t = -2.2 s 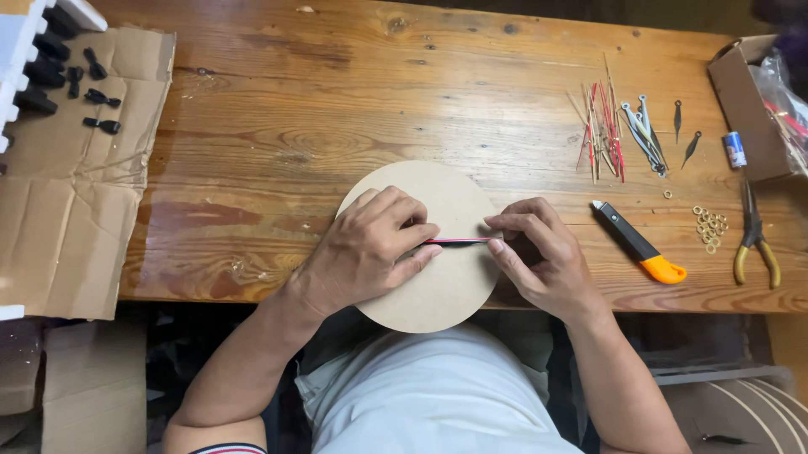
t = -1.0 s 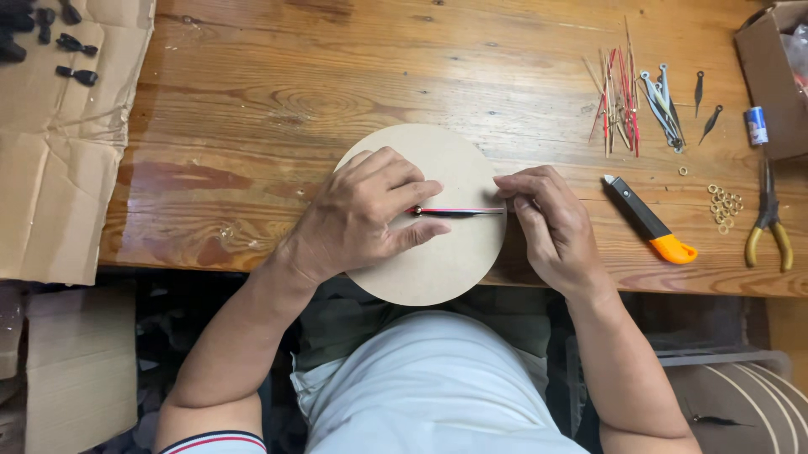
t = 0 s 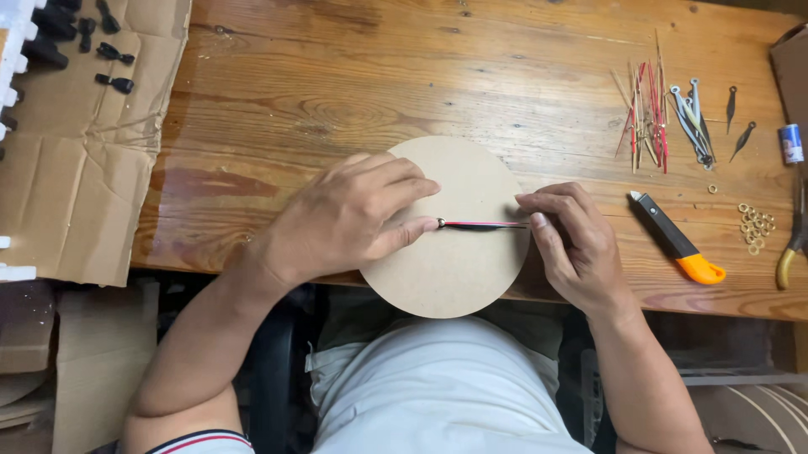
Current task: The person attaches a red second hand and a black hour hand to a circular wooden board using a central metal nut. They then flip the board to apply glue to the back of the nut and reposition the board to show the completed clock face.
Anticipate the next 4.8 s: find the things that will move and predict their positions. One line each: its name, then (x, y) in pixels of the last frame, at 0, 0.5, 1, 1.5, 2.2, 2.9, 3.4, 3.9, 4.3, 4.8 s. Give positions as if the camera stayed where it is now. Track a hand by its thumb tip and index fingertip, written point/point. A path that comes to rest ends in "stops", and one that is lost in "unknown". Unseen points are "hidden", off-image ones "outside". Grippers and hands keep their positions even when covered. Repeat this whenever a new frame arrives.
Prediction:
left hand: (432, 226)/(431, 198) (424, 220)/(417, 212) (416, 221)/(409, 208) (414, 225)/(408, 211) (416, 228)/(408, 219) (418, 227)/(408, 219) (418, 226)/(409, 219) (418, 229)/(411, 219) (332, 249)/(360, 194) (359, 248)/(361, 197)
right hand: (540, 214)/(520, 201) (541, 209)/(520, 196) (538, 209)/(526, 197) (522, 230)/(521, 211) (521, 228)/(520, 220) (520, 226)/(519, 222) (522, 224)/(522, 220) (522, 226)/(518, 217) (560, 243)/(544, 207) (555, 230)/(577, 178)

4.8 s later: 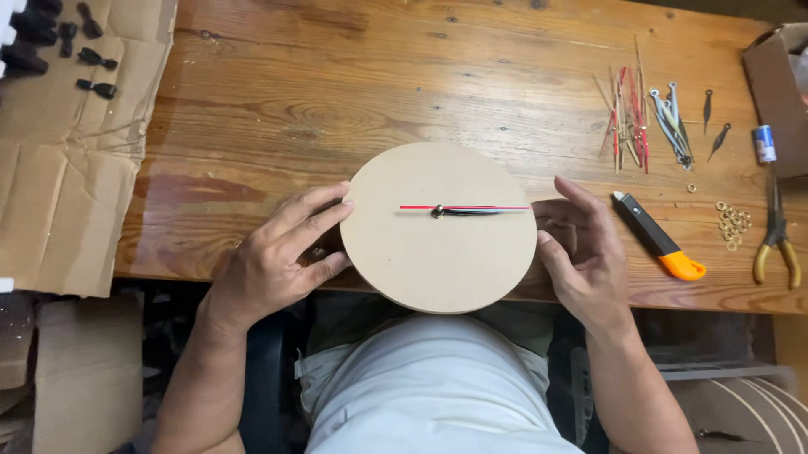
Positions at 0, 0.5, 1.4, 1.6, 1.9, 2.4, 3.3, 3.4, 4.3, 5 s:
round wooden clock with red and black hands: (438, 227) (460, 229) (456, 225) stops
left hand: (348, 254)/(350, 204) (363, 243)/(364, 195) (370, 255)/(378, 216) (357, 259)/(380, 203) (404, 231)/(401, 206) (458, 229)/(454, 223) (459, 223)/(455, 223) (460, 222)/(455, 221) (435, 223)/(433, 223) (430, 227)/(430, 218)
right hand: (542, 233)/(561, 182) (572, 237)/(588, 191) (548, 240)/(551, 208) (544, 246)/(547, 213) (552, 235)/(553, 213) (499, 219)/(505, 209) (482, 216)/(504, 201) (482, 217)/(503, 202) (534, 229)/(537, 216) (539, 223)/(539, 213)

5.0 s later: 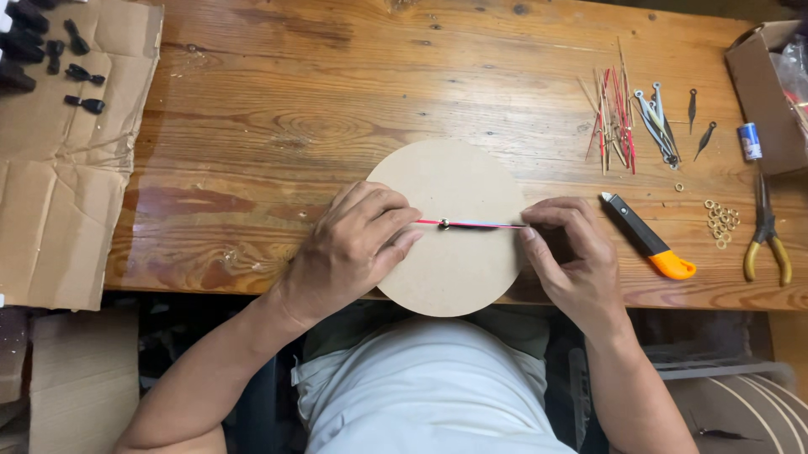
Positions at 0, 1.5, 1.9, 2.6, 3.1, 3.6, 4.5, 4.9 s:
round wooden clock with red and black hands: (443, 228) (444, 231) (443, 237) (439, 243) (440, 238) (442, 235) (467, 200) (462, 175)
blue and white AA battery: (750, 141) (750, 141) (750, 141) (750, 141) (750, 141) (750, 141) (736, 130) (733, 128)
left hand: (417, 232)/(417, 224) (354, 249)/(363, 214) (354, 247)/(344, 212) (347, 252)/(340, 215) (357, 260)/(354, 223) (369, 272)/(368, 228) (383, 209)/(380, 186) (376, 183)/(378, 161)
right hand: (526, 226)/(526, 216) (540, 241)/(540, 213) (548, 243)/(556, 216) (533, 246)/(546, 206) (544, 247)/(546, 206) (691, 165)/(699, 149) (744, 137)/(756, 140) (737, 134)/(753, 138)

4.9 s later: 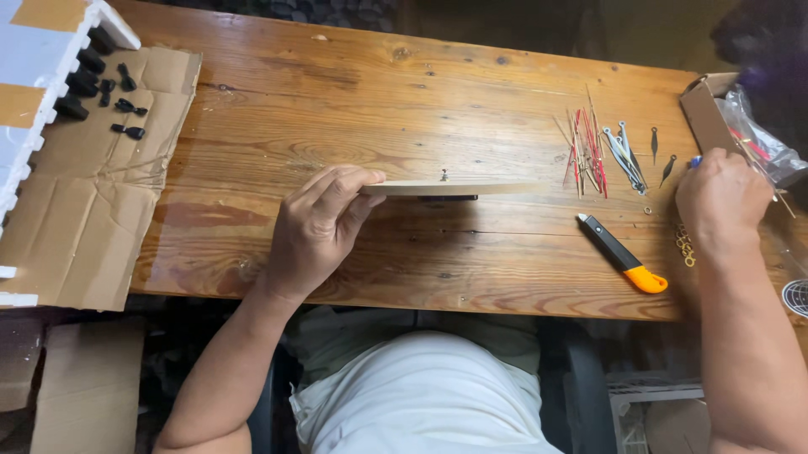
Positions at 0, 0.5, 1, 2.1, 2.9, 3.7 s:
round wooden clock with red and black hands: (452, 189) (454, 147) (439, 193) (421, 186) (419, 184) (427, 188)
blue and white AA battery: (697, 163) (723, 151) (541, 221) (437, 232) (439, 214) (446, 221)
left hand: (380, 195)/(382, 177) (362, 186)/(363, 178) (362, 182)/(363, 204) (352, 211)/(360, 227) (351, 222)/(361, 232) (354, 226)/(359, 235)
right hand: (700, 168)/(715, 171) (738, 165)/(716, 136) (543, 229)/(545, 213) (424, 246)/(435, 233) (431, 236)/(438, 217) (437, 244)/(521, 166)

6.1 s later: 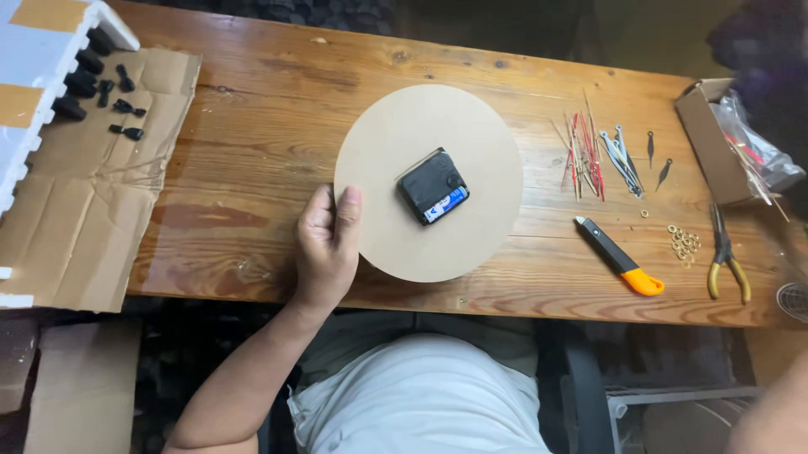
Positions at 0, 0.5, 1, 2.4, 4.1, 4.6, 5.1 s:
round wooden clock with red and black hands: (429, 183) (418, 174) (458, 244) (399, 118) (438, 178) (463, 214) (467, 228)
blue and white AA battery: (444, 204) (435, 203) hidden (423, 151) hidden hidden hidden
black feather duster with green dotted handle: (768, 76) (768, 76) (775, 89) hidden outside outside (785, 79)
left hand: (348, 192)/(354, 217) (368, 225)/(363, 223) (379, 279)/(387, 286) (318, 164)/(326, 184) (368, 224)/(355, 212) (385, 247)/(403, 242) (377, 254)/(399, 242)

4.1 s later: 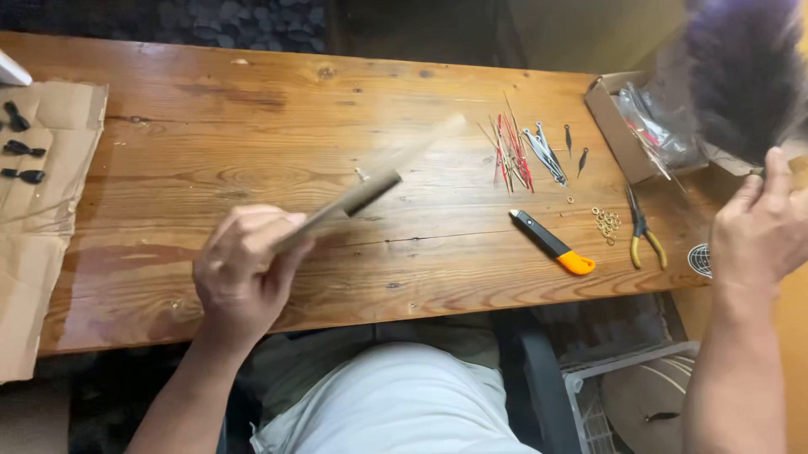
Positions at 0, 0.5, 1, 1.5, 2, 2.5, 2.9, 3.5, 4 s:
round wooden clock with red and black hands: (366, 187) (394, 220) (399, 233) (397, 214) (388, 177) stops
black feather duster with green dotted handle: (747, 82) (701, 76) (661, 71) (633, 63) stops
left hand: (300, 240)/(285, 230) (320, 261)/(337, 254) (312, 269)/(333, 255) (304, 262)/(329, 250) (296, 219)/(318, 196) (305, 225)/(325, 190) stops

